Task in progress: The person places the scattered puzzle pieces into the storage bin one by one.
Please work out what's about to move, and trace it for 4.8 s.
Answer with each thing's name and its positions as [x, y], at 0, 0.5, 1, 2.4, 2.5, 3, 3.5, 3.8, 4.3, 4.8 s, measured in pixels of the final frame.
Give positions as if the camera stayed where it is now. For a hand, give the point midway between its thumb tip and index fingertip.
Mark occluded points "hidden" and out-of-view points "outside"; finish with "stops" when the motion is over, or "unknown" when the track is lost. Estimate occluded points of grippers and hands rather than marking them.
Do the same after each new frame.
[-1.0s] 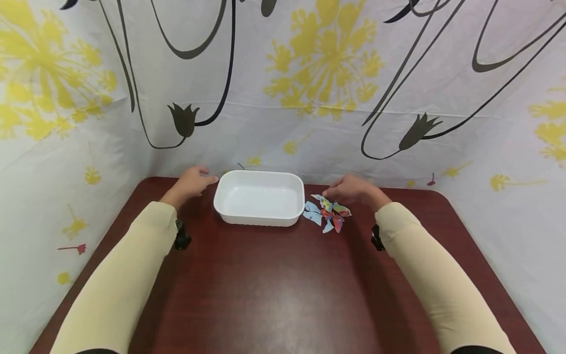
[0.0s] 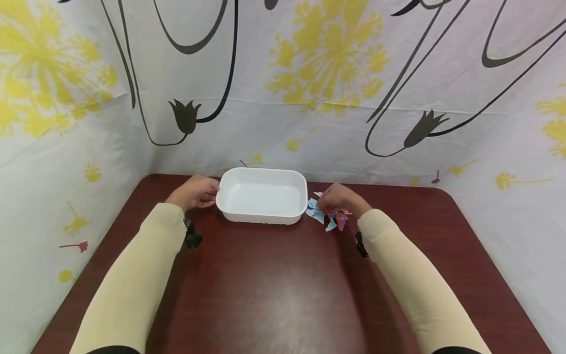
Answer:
light blue puzzle piece: [316, 214] [315, 217] [315, 219] [316, 180] [313, 180] [293, 178] [272, 180] [263, 186] [253, 192] [242, 193]
right hand: [323, 209] [319, 215] [320, 216] [325, 178] [322, 177] [304, 177] [282, 178] [273, 184] [263, 190] [252, 192]

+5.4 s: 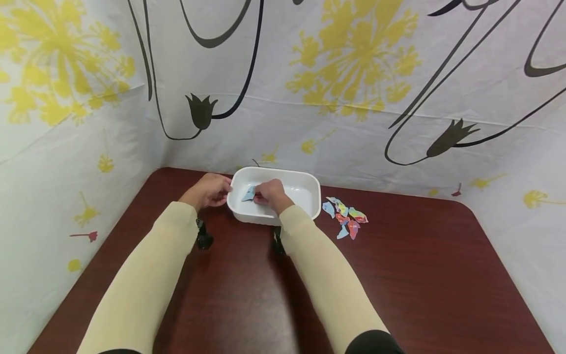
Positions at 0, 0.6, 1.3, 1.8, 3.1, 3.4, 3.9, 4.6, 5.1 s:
right hand: [261, 190] [258, 186] [280, 178] [294, 179] [327, 193] [336, 194] [352, 196] [367, 204] [374, 207]

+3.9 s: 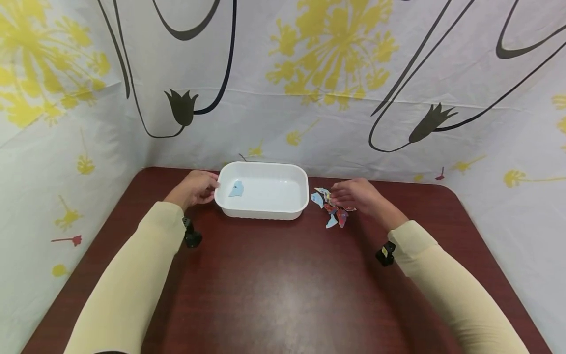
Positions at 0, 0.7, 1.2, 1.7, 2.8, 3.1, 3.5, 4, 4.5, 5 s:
green and red puzzle piece: [345, 204] [345, 204] [345, 204] [346, 205] [344, 201] [344, 199] [341, 194] [331, 187] [311, 177] [293, 177]
right hand: [338, 186] [354, 194] [361, 197] [356, 199] [353, 201] [354, 198] [351, 193] [341, 185] [320, 175] [303, 175]

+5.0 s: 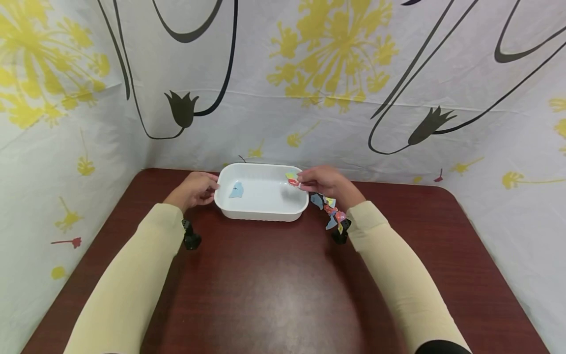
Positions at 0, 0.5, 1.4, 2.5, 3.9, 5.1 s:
green and red puzzle piece: [293, 179] [283, 179] [264, 186] [252, 187] stops
right hand: [303, 177] [293, 177] [273, 184] [263, 185] [278, 178] [304, 180]

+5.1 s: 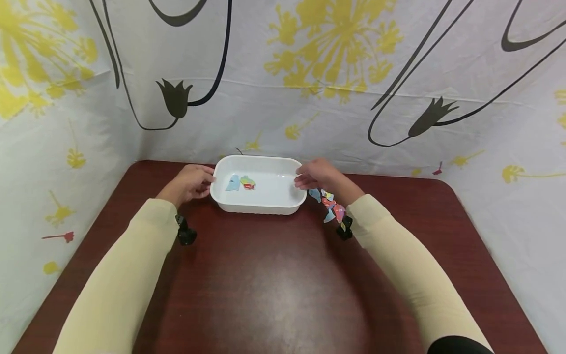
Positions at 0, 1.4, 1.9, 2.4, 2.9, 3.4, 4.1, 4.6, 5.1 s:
blue and yellow puzzle piece: [325, 191] [325, 191] [325, 191] [325, 191] [325, 190] [326, 189] [325, 185] [322, 177] [319, 169]
right hand: [302, 173] [338, 188] [340, 190] [340, 191] [337, 197] [337, 192] [335, 184] [333, 176] [329, 168]

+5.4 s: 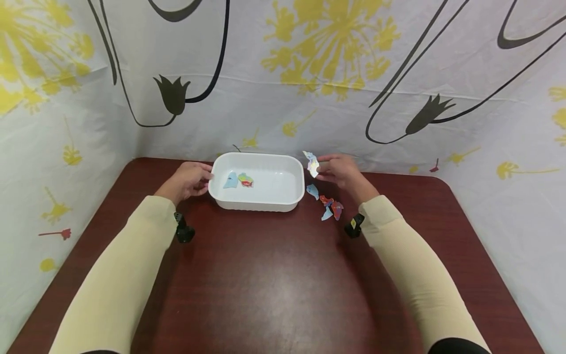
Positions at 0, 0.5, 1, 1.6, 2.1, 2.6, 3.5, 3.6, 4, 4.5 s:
blue and yellow puzzle piece: [311, 164] [298, 163] [281, 166] [270, 172] [262, 180] [261, 182] stops
right hand: [323, 164] [308, 163] [292, 167] [280, 172] [272, 180] [271, 180] [277, 182] [277, 181] [285, 167] [300, 166]

